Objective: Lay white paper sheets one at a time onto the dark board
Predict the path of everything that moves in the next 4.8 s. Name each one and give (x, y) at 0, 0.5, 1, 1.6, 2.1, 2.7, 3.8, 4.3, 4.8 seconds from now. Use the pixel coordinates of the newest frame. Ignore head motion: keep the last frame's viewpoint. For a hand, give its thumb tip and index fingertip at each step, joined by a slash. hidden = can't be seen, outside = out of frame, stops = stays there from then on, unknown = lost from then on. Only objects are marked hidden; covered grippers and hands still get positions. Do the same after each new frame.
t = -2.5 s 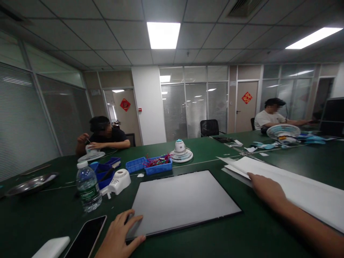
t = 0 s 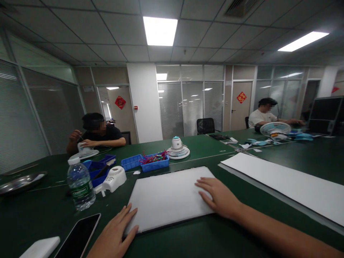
opaque white sheet: (282, 182) (290, 189) (252, 192) (192, 198) (183, 199) (179, 200) stops
translucent white sheet: (277, 193) (277, 193) (277, 193) (277, 193) (277, 193) (297, 202) (193, 204) (184, 207) (183, 207)
left hand: (136, 226)/(136, 209) (138, 230)/(138, 209) (137, 236)/(136, 212) (142, 237)/(142, 210) (143, 233)/(145, 213) (143, 236)/(144, 214) (142, 237)/(144, 213) (139, 235)/(137, 211) (137, 236)/(139, 215)
right hand: (204, 195)/(197, 185) (251, 179)/(254, 182) unknown

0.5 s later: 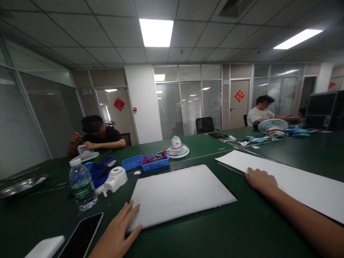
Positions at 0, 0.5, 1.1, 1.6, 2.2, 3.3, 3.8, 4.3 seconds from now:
opaque white sheet: (282, 179) (246, 184) (189, 191) (181, 193) (177, 194) stops
translucent white sheet: (291, 182) (291, 182) (291, 182) (291, 182) (284, 188) (190, 195) (181, 198) (180, 199)
left hand: (139, 224)/(138, 205) (138, 230)/(137, 208) (143, 230)/(143, 206) (144, 227)/(145, 209) (144, 229)/(144, 210) (143, 230)/(145, 209) (140, 229)/(138, 207) (138, 231)/(139, 211)

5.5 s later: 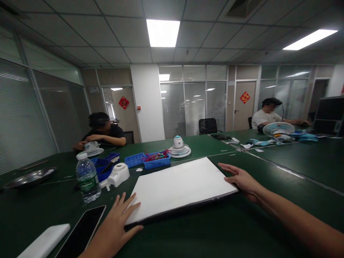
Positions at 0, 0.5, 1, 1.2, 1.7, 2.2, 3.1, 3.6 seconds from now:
dark glossy board: (180, 189) (209, 216) (252, 207) (252, 211) (230, 206) (210, 205) (175, 202) (175, 202)
opaque white sheet: (180, 186) (213, 206) (257, 190) (258, 187) (289, 177) (273, 178) stops
translucent white sheet: (180, 186) (213, 206) (259, 192) (260, 189) (288, 178) (255, 173) (172, 197) (174, 197)
left hand: (139, 225)/(140, 204) (153, 198)/(159, 195) (205, 189)/(210, 184) (213, 194)/(220, 189) (182, 218)/(194, 211) unknown

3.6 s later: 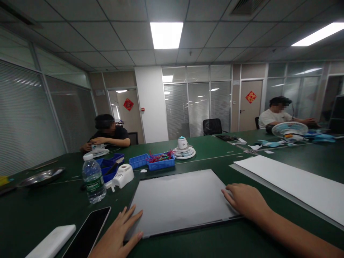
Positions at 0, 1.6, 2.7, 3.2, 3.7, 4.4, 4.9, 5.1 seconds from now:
opaque white sheet: (293, 185) (209, 195) (180, 201) stops
translucent white sheet: hidden (300, 188) (300, 188) (300, 188) (291, 192) (227, 197) (207, 194) (187, 201)
translucent white sheet: (180, 200) (147, 210) hidden hidden hidden hidden hidden hidden
left hand: (138, 233)/(140, 211) (144, 242)/(138, 213) (142, 243)/(143, 220) (141, 240)/(142, 219) (141, 241)/(141, 220) (141, 240)/(142, 219) (140, 240)/(140, 214) (141, 244)/(143, 217)
right hand: (223, 191)/(228, 196) (212, 224)/(204, 219) (223, 196)/(218, 187) (236, 181)/(233, 176) (249, 182)/(246, 182) (213, 225)/(201, 215) (220, 203)/(216, 198) (217, 213)/(207, 201)

